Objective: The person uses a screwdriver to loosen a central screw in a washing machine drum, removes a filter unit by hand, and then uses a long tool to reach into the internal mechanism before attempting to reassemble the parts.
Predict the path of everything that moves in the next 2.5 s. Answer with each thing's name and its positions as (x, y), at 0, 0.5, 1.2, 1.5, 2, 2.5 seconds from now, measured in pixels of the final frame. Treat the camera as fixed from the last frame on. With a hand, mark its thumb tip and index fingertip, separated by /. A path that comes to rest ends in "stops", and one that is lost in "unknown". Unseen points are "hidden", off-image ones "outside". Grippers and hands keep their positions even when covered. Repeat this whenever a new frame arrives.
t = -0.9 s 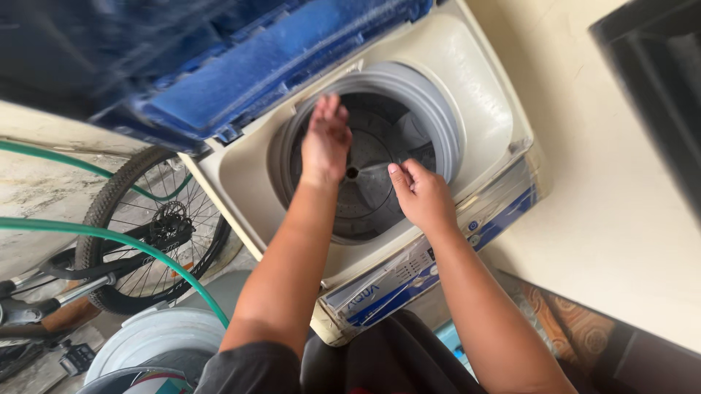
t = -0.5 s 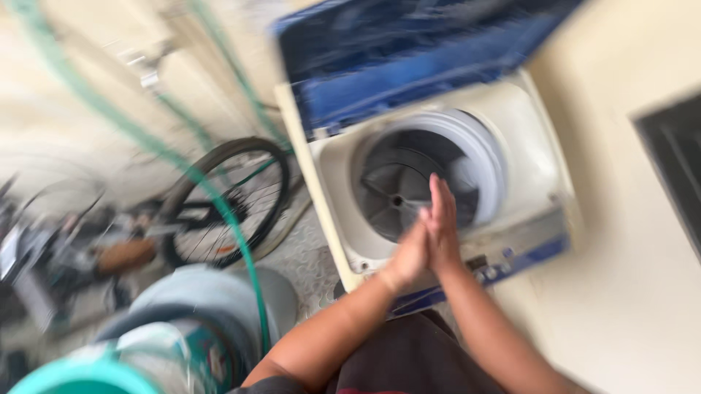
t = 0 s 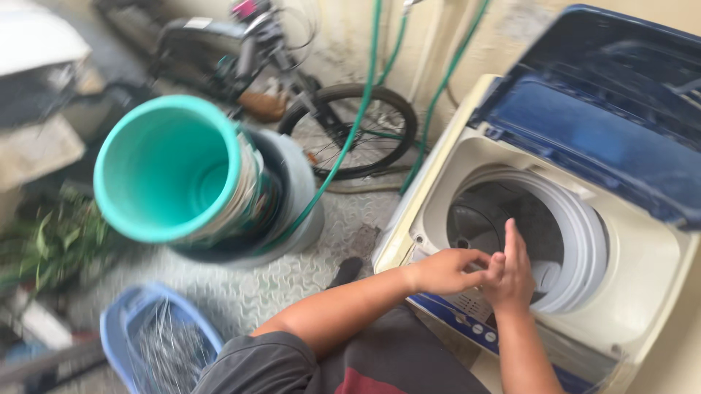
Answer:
left hand: (488, 276)/(492, 264) (368, 246)/(373, 242) (423, 271)/(428, 271) (487, 313)/(492, 308) (492, 336)/(500, 328) (462, 345)/(470, 337)
right hand: (500, 257)/(515, 222) (490, 267)/(490, 255) (477, 300)/(479, 290) (534, 346)/(534, 337) (542, 386)/(544, 378) outside/(529, 389)

